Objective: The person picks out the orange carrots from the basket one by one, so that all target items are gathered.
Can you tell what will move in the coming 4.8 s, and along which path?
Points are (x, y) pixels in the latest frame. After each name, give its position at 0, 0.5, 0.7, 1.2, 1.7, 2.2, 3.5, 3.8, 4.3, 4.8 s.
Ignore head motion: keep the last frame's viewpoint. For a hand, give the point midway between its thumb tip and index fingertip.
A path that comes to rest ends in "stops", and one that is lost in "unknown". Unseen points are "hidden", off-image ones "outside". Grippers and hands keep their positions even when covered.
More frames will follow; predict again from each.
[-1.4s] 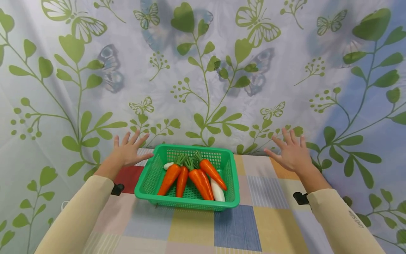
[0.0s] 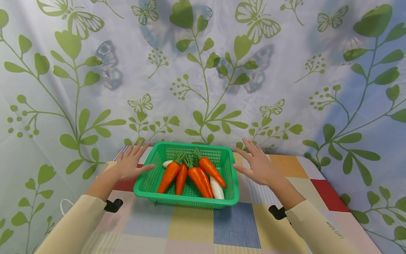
left hand: (154, 154) (154, 159) (153, 159) (150, 161) (148, 161) stops
right hand: (239, 158) (228, 157) (224, 158) (216, 161) (213, 160) (211, 159) (208, 164) stops

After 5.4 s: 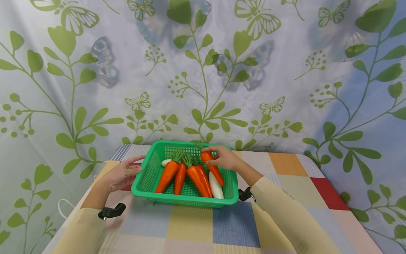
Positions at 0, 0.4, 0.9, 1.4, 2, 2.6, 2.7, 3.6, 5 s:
orange carrot: (212, 167) (213, 165) (216, 163) (219, 159) (228, 157) (242, 159) (244, 161) (255, 176) (253, 186)
right hand: (207, 158) (210, 156) (214, 152) (220, 148) (235, 144) (252, 148) (255, 149) (264, 163) (255, 174)

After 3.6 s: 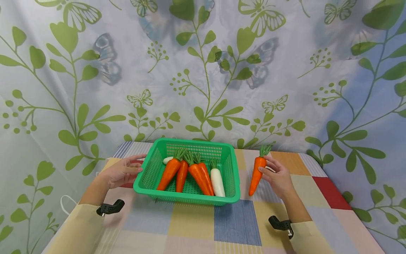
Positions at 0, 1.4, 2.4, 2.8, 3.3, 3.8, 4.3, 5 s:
orange carrot: (257, 174) (255, 185) stops
right hand: (266, 162) (257, 173) (260, 174) (261, 173) (261, 173) (262, 173) (263, 169) (253, 164)

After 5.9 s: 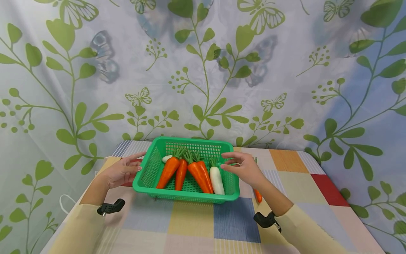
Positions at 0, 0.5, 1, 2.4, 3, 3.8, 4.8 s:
right hand: (225, 162) (210, 163) (201, 162) (194, 169) (193, 171) (195, 171) (199, 171)

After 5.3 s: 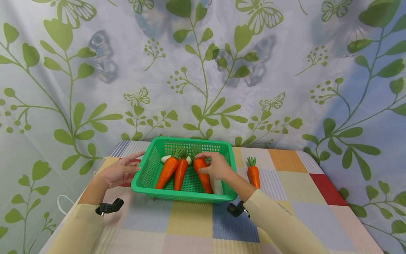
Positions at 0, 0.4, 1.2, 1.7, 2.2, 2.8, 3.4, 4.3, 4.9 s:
orange carrot: (202, 174) (204, 169) (211, 160) (217, 158) (223, 159) (235, 162) (254, 168) (264, 175) (263, 177)
right hand: (201, 166) (204, 159) (218, 149) (226, 148) (235, 149) (251, 152) (269, 155) (273, 165) (269, 168)

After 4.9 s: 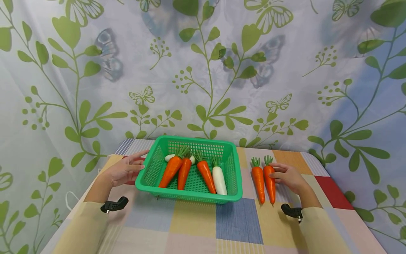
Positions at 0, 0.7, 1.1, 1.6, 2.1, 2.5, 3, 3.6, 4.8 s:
right hand: (273, 170) (274, 170) (275, 170) (273, 167) (259, 166) (247, 166) (234, 164) (224, 161) (211, 157)

